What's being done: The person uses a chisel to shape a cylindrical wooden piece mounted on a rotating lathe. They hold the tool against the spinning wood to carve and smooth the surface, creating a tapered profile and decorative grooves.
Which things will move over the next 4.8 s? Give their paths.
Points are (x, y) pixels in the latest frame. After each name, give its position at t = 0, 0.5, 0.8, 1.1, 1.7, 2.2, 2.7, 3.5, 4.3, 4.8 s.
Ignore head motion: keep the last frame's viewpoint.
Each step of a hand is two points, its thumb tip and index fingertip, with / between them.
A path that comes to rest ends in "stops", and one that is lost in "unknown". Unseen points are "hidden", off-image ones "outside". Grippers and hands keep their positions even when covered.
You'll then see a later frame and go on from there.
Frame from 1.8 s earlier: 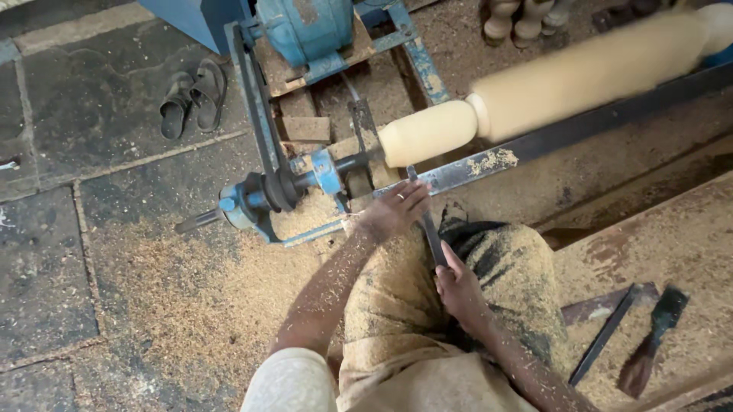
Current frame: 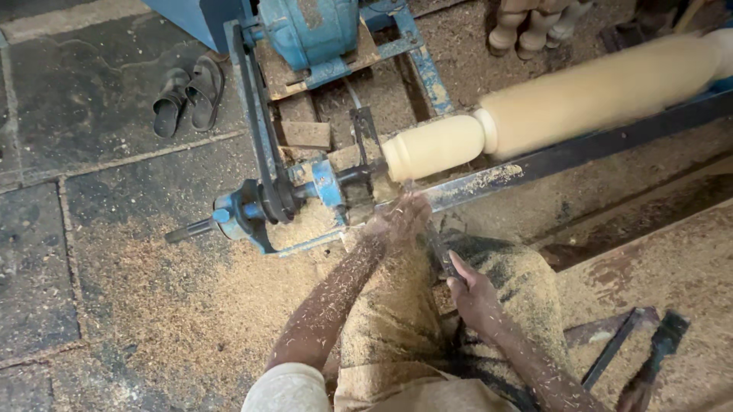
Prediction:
long dark metal turning chisel: (433, 237) (433, 238) (433, 239) (433, 238) (433, 236) (436, 233) (437, 230) (438, 224) (418, 242) (422, 234)
left hand: (421, 219)/(432, 203) (412, 225)/(423, 210) (410, 223)/(419, 210) (410, 222)/(419, 209) (409, 220)/(420, 207) (405, 218)/(415, 205) (549, 213)/(564, 203) (457, 206)/(469, 196) (405, 221)/(409, 208) (404, 218)/(410, 200)
right hand: (451, 283)/(451, 254) (452, 283)/(453, 252) (451, 280)/(450, 251) (451, 278)/(449, 248) (455, 275)/(454, 247) (463, 269)/(459, 242) (528, 292)/(528, 267) (492, 273)/(494, 251) (434, 287)/(434, 259) (440, 277)/(437, 249)

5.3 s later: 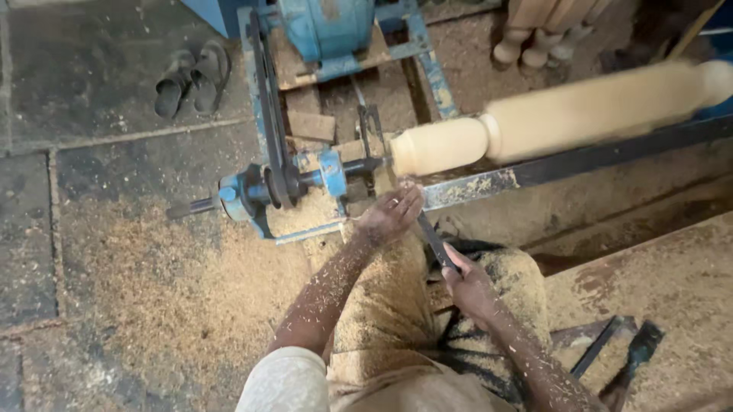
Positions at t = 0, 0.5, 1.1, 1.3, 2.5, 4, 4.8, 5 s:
right hand: (447, 270)/(444, 244) (426, 282)/(431, 258) (432, 282)/(438, 255) (433, 280)/(438, 254) (446, 265)/(444, 237) (512, 284)/(511, 272) (424, 281)/(429, 257) (425, 278)/(431, 253)

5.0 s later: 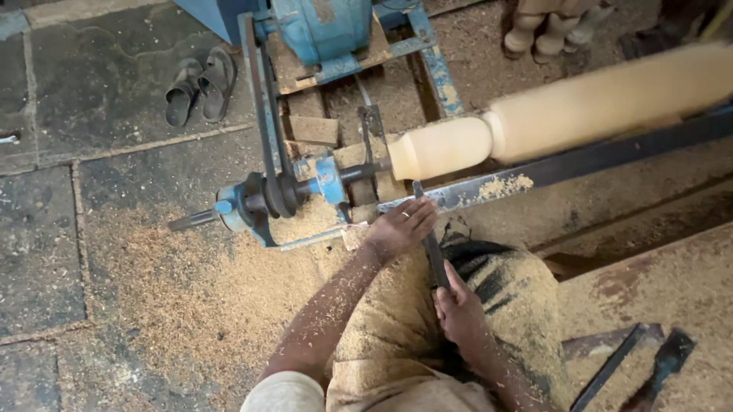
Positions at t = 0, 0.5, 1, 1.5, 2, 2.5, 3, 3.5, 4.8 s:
long dark metal turning chisel: (431, 241) (435, 238) (445, 229) (428, 242) (439, 238) (435, 231) (438, 237) (426, 245) (432, 242)
left hand: (421, 225)/(435, 212) (425, 221)/(431, 207) (423, 216)/(430, 201) (415, 230)/(430, 212) (417, 223)/(430, 206) (406, 224)/(428, 202) (413, 223)/(428, 204) (413, 229)/(430, 214) (416, 232)/(433, 211)
right hand: (439, 290)/(445, 261) (452, 282)/(449, 251) (470, 270)/(462, 238) (437, 287)/(441, 261) (463, 281)/(458, 250) (461, 275)/(458, 247) (458, 276)/(455, 248) (431, 293)/(434, 266) (439, 287)/(441, 258)

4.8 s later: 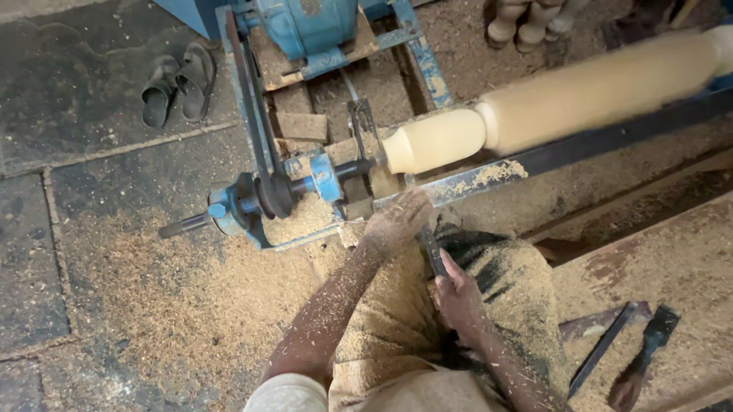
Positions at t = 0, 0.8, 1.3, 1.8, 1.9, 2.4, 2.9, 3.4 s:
long dark metal turning chisel: (428, 235) (424, 235) (423, 237) (427, 233) (429, 231) (439, 227) (443, 258) (430, 260)
left hand: (412, 226)/(428, 204) (417, 226)/(430, 207) (402, 230)/(430, 207) (414, 230)/(426, 204) (414, 223)/(425, 200) (408, 220)/(422, 195) (332, 295)/(334, 279) (364, 287)/(392, 270)
right hand: (438, 279)/(438, 250) (427, 284)/(433, 257) (428, 281)/(433, 253) (438, 279)/(440, 251) (442, 275)/(441, 245) (462, 261)/(453, 233) (445, 291)/(452, 268) (435, 294)/(438, 279)

